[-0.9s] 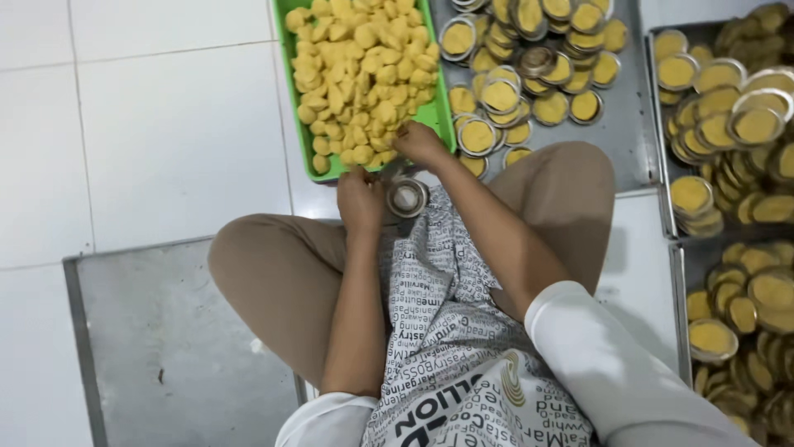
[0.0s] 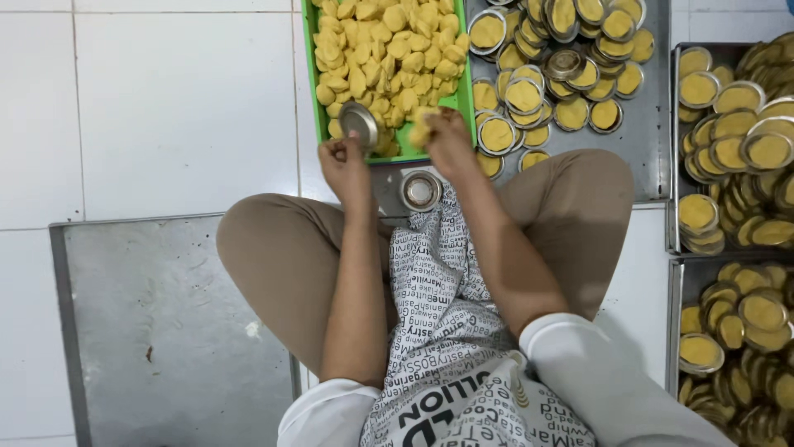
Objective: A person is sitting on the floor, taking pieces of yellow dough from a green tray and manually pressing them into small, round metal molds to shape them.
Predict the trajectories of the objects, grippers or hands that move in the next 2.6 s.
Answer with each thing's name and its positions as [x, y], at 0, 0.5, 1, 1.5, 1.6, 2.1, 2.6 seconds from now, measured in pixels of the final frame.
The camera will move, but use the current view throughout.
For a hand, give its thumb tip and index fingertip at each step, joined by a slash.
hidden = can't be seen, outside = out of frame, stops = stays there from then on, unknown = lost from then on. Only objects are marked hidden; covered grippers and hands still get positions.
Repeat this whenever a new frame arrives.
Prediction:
small round metal mold: [359, 125] [421, 138] [420, 153] [437, 155] [436, 155] [447, 175] [497, 127]
yellow dough piece: [424, 120] [427, 150] [441, 162] [437, 153] [437, 155] [449, 175] [497, 123]
yellow dough piece: [418, 137] [428, 161] [453, 171] [446, 187] [450, 186] [471, 184] [473, 135]
left hand: [350, 136]/[347, 150] [419, 143]/[405, 144] [432, 156]/[419, 147] [438, 152]/[426, 138] [428, 148]/[420, 138] [436, 160]/[450, 147] [404, 174]/[402, 169]
right hand: [425, 118]/[438, 109] [420, 168]/[419, 143] [435, 172]/[432, 152] [438, 154]/[432, 154] [445, 158]/[436, 154] [450, 160]/[448, 162] [475, 130]/[485, 123]

